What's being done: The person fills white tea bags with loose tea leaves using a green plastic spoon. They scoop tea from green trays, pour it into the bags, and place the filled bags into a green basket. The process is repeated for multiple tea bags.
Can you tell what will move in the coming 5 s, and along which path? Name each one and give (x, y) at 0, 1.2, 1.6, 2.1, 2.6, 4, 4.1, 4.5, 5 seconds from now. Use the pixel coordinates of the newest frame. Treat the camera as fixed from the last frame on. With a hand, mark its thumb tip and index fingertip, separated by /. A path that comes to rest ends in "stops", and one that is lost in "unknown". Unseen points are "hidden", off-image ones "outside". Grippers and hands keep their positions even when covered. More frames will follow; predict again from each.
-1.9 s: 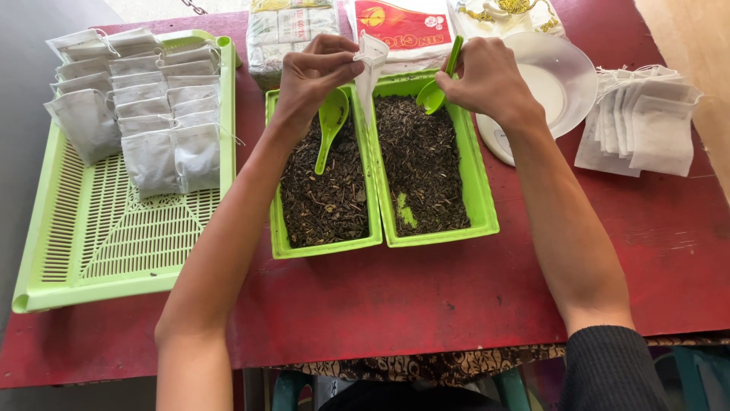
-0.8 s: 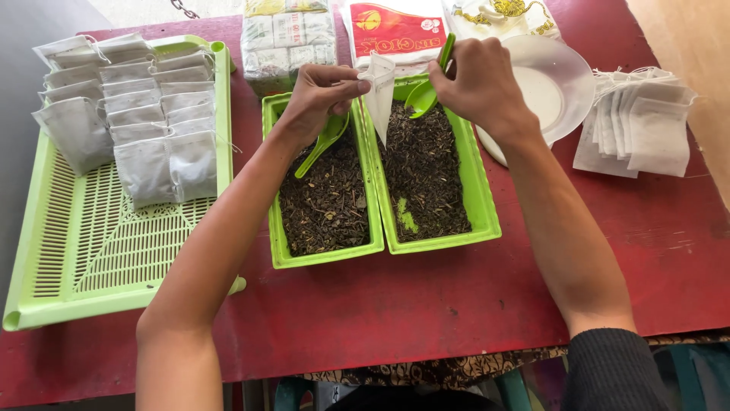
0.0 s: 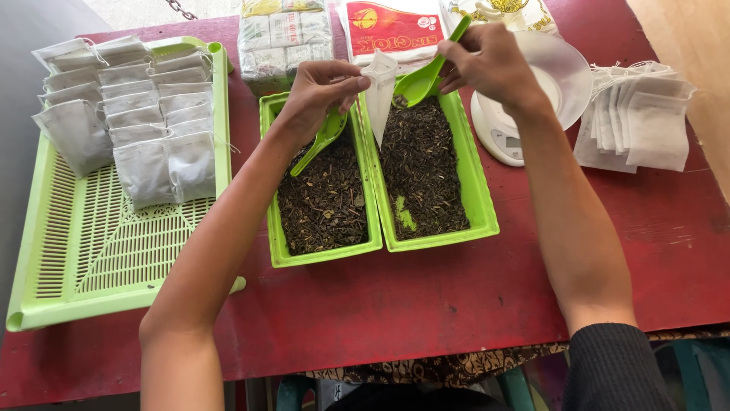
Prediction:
white drawstring tea bag: (380, 91) (403, 90) (393, 87) (400, 91) (407, 90) (409, 88) (408, 91) (401, 95) (401, 96)
green plastic spoon: (430, 70) (475, 32) (436, 133) (431, 135) (448, 116) (452, 84) (447, 91) (420, 112) (420, 116)
left hand: (366, 86)/(366, 81) (400, 81)/(393, 75) (391, 74)/(382, 70) (399, 84)/(392, 77) (400, 85)/(398, 76) (403, 74)/(399, 64) (402, 78)/(396, 68) stops
right hand: (440, 47)/(441, 58) (483, 17)/(494, 21) (437, 120)/(432, 115) (433, 126)/(420, 125) (446, 98)/(438, 87) (452, 51)/(453, 50) (441, 56)/(447, 68) (411, 75)/(402, 69) (410, 83)/(410, 80)

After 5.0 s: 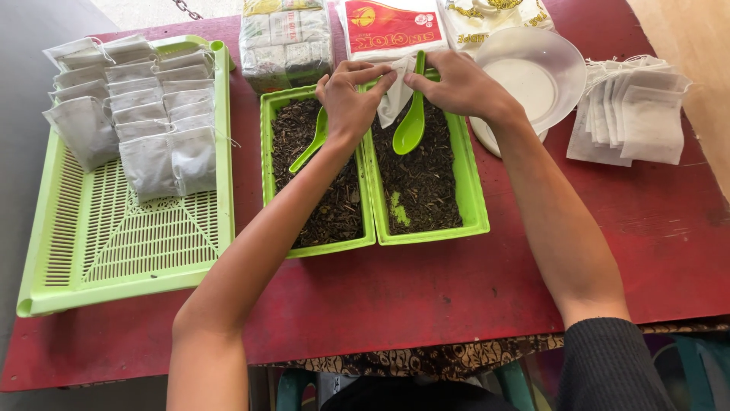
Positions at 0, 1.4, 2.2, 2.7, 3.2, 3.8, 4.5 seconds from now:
white drawstring tea bag: (395, 91) (378, 50) (401, 60) (398, 68) (394, 52) (386, 60) (381, 89)
green plastic spoon: (413, 111) (441, 75) (442, 97) (448, 93) (439, 107) (447, 93) (442, 101)
left hand: (399, 75)/(389, 67) (364, 44)/(359, 38) (383, 45)/(379, 32) (388, 54)/(373, 54) (376, 34)/(365, 41) (373, 53)/(372, 30) (366, 81)/(371, 73)
right hand: (402, 78)/(403, 75) (442, 45)/(452, 49) (421, 66)/(431, 68) (419, 58)/(440, 58) (417, 85)/(422, 86) (439, 75)/(427, 62) (440, 90)/(435, 84)

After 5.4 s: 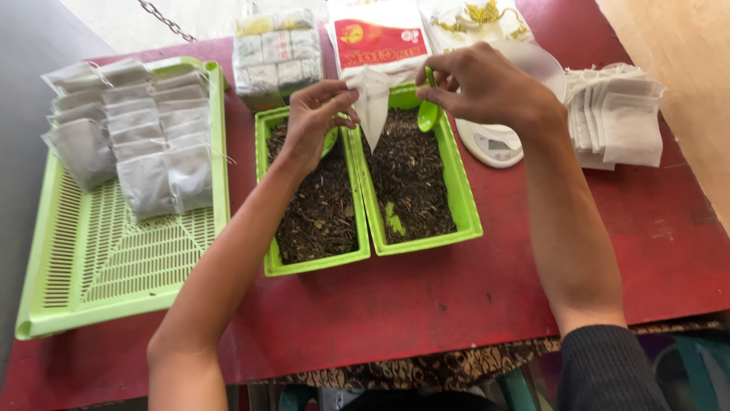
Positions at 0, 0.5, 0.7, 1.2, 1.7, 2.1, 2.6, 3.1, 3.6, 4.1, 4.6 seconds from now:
white drawstring tea bag: (372, 105) (375, 110) (376, 111) (378, 113) (381, 119) stops
green plastic spoon: (429, 105) (431, 101) (427, 102) (436, 77) (427, 49) (415, 60) (434, 54) (452, 159) (437, 155) (433, 121) (432, 129)
left hand: (358, 98)/(358, 90) (363, 102)/(362, 95) (365, 105)/(362, 99) (364, 103)/(366, 100) (368, 109)/(368, 104) (367, 108)/(369, 101) (362, 106)/(358, 106) (372, 112)/(377, 114) (369, 111)/(375, 112) (367, 115)/(366, 107) (370, 111)/(374, 109)
right hand: (421, 102)/(416, 90) (430, 91)/(432, 91) (428, 86)/(431, 91) (446, 57)/(446, 59) (444, 27)/(445, 27) (423, 56)/(422, 43) (443, 42)/(439, 18) (432, 147)/(477, 142) (417, 146)/(439, 144) (426, 115)/(440, 108) (432, 127)/(434, 115)

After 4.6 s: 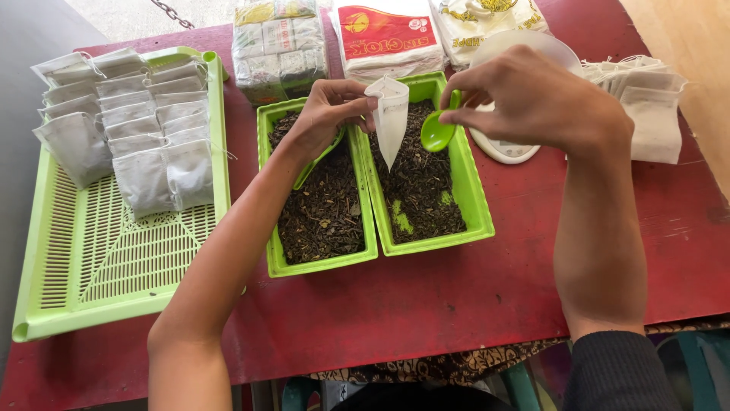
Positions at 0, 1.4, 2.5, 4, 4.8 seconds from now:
green plastic spoon: (443, 124) (432, 101) (458, 57) (429, 185) (423, 198)
right hand: (443, 123)/(445, 110) (430, 111)/(434, 102) (485, 19)/(478, 25) (442, 193)/(435, 181) (447, 205)/(470, 190)

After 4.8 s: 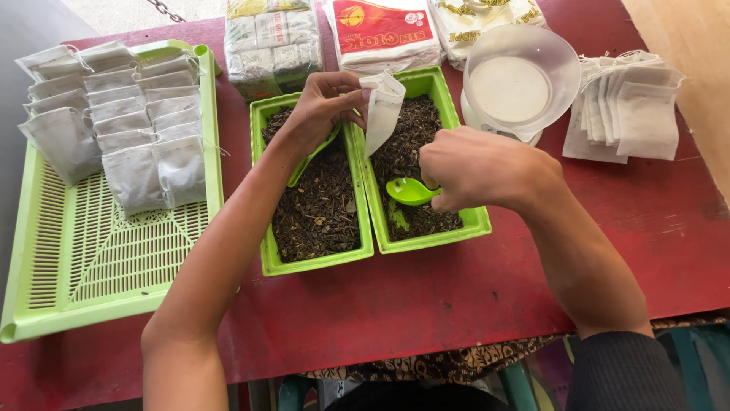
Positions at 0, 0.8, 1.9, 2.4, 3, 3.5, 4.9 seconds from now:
white drawstring tea bag: (382, 110) (384, 109) (391, 103) (401, 104) (402, 106) (398, 101) (384, 101)
green plastic spoon: (420, 193) (438, 176) (472, 59) (459, 50) (447, 46) (442, 42) (446, 86)
left hand: (370, 98)/(370, 97) (372, 97)/(373, 100) (380, 95)/(385, 91) (393, 92)/(392, 87) (391, 91)/(391, 86) (388, 81)/(388, 74) (368, 96)/(374, 108)
right hand: (444, 200)/(467, 185) (464, 188)/(486, 175) (493, 73)/(501, 47) (474, 69)/(490, 28) (465, 60)/(475, 22) (470, 43)/(470, 22) (439, 48)/(457, 41)

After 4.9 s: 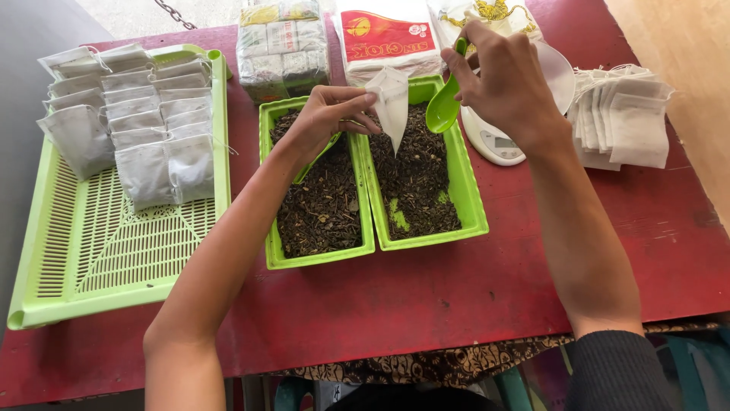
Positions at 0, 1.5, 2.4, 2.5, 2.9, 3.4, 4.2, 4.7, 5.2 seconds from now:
white drawstring tea bag: (390, 106) (394, 106) (411, 113) (408, 112) (407, 97) (398, 89) (395, 90) (399, 91) (398, 98)
green plastic spoon: (449, 94) (455, 95) (462, 44) (456, 49) (463, 41) (457, 96) (410, 96) (437, 105) (462, 74)
left hand: (376, 100)/(381, 113) (378, 100)/(382, 113) (411, 93)/(396, 95) (407, 92)/(392, 94) (395, 87)/(392, 72) (388, 79)/(388, 69) (385, 78)/(387, 68) (386, 79)/(389, 70) (389, 87)/(382, 77)
right hand: (444, 58)/(461, 52) (461, 81)/(458, 78) (475, 39)/(477, 20) (469, 43)/(470, 25) (470, 39)/(479, 19) (445, 89)/(463, 73) (410, 103)/(412, 92) (430, 93)/(437, 84) (468, 47)/(467, 51)

